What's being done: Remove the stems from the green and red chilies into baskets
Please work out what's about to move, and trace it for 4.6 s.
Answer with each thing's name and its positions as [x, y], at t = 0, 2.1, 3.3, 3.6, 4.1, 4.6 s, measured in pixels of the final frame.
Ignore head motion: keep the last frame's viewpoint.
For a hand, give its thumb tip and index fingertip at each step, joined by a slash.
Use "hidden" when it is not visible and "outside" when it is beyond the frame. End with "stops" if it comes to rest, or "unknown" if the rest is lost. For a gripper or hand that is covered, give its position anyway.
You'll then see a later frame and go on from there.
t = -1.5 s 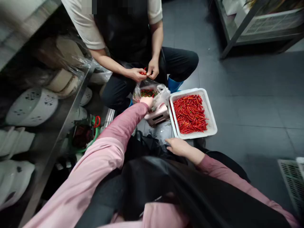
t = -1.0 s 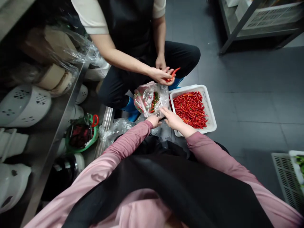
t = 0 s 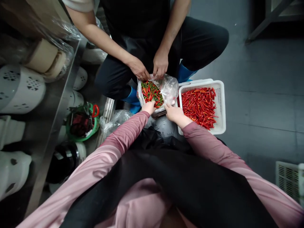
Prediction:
left hand: [156, 109]/[156, 105] [153, 97]/[152, 93] [157, 97]/[154, 97] [148, 89]/[149, 92] [167, 100]/[167, 104] [167, 104]/[165, 107]
right hand: [167, 113]/[164, 106] [167, 104]/[168, 104] [171, 107]/[171, 107] [170, 103]/[168, 104] [162, 108]/[166, 111] [167, 105]/[168, 104]

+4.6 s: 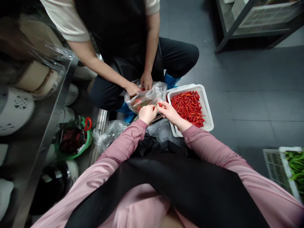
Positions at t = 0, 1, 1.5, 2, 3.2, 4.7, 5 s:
small bunch of red chilies: [161, 105] [164, 104] [172, 108] [173, 106] [168, 105] [164, 112] [166, 109]
right hand: [157, 108]/[158, 108] [160, 104]/[162, 102] [167, 99]/[171, 102] [166, 102]/[171, 104] [162, 106]/[163, 106] [158, 109]/[160, 114] [161, 110]/[162, 113]

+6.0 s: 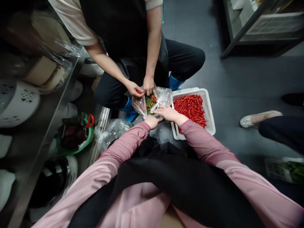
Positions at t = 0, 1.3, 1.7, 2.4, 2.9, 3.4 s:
handful of red chilies: hidden hidden [161, 106] [164, 107] [171, 107] [170, 103]
left hand: [158, 123]/[162, 120] [163, 113]/[162, 113] [161, 110]/[159, 112] [165, 102]/[161, 107] [162, 102]/[163, 102] [156, 98]/[157, 99]
right hand: [163, 112]/[155, 111] [164, 107]/[164, 111] [164, 104]/[162, 103] [163, 108]/[160, 111] [171, 107]/[169, 104] [167, 102]/[165, 99]

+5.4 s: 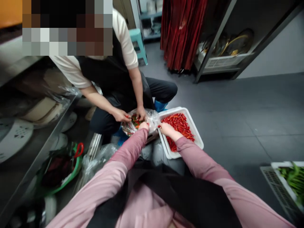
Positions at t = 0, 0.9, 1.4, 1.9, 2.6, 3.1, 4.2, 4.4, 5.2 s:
handful of red chilies: [160, 127] [151, 128] [148, 130] [152, 127] [162, 127] [163, 126] [154, 127] [155, 132] [157, 127]
few red chilies with stems: hidden [143, 127] [138, 126] hidden hidden [143, 118] [149, 134] [151, 136] [148, 130]
left hand: [149, 126]/[148, 126] [147, 128]/[145, 131] [144, 123]/[145, 129] [149, 131]/[150, 133] [146, 123]/[145, 122] [144, 119]/[145, 118] [153, 131]/[152, 136] [155, 137]/[155, 137] [150, 131]/[149, 134]
right hand: [160, 128]/[158, 128] [146, 127]/[147, 129] [146, 131]/[146, 132] [146, 126]/[150, 127] [158, 125]/[158, 122] [158, 123]/[159, 123] [149, 124]/[152, 127] [149, 127]/[153, 130] [150, 126]/[153, 126]

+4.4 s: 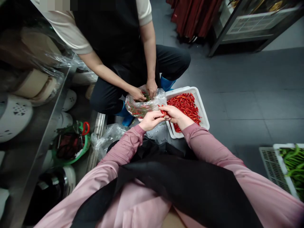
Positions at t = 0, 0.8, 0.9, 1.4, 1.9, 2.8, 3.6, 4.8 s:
handful of red chilies: [164, 113] [166, 107] [170, 103] [170, 104] [169, 103] [168, 109] [167, 110] [168, 108]
few red chilies with stems: [159, 117] [155, 110] [159, 107] [161, 107] [160, 107] hidden hidden hidden
left hand: [165, 117]/[164, 117] [158, 112]/[156, 114] [157, 112]/[156, 115] [160, 111]/[157, 114] [160, 108]/[159, 113] [157, 120]/[159, 114] unknown
right hand: [157, 107]/[161, 111] [159, 105]/[162, 106] [163, 101]/[166, 103] [164, 102]/[167, 103] [164, 103]/[166, 104] [164, 104]/[163, 104] [167, 113]/[167, 112] [167, 111]/[166, 109]

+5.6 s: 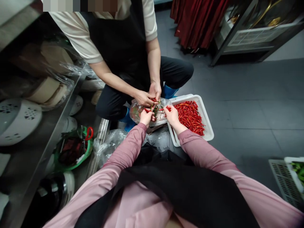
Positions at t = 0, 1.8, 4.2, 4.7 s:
handful of red chilies: [168, 110] [166, 116] hidden hidden
left hand: [153, 112]/[151, 110] [154, 106]/[156, 107] [154, 128]/[157, 128] [154, 127]/[155, 125]
right hand: [163, 108]/[164, 108] [161, 110]/[163, 112] [154, 112]/[152, 112] [157, 106]/[157, 104]

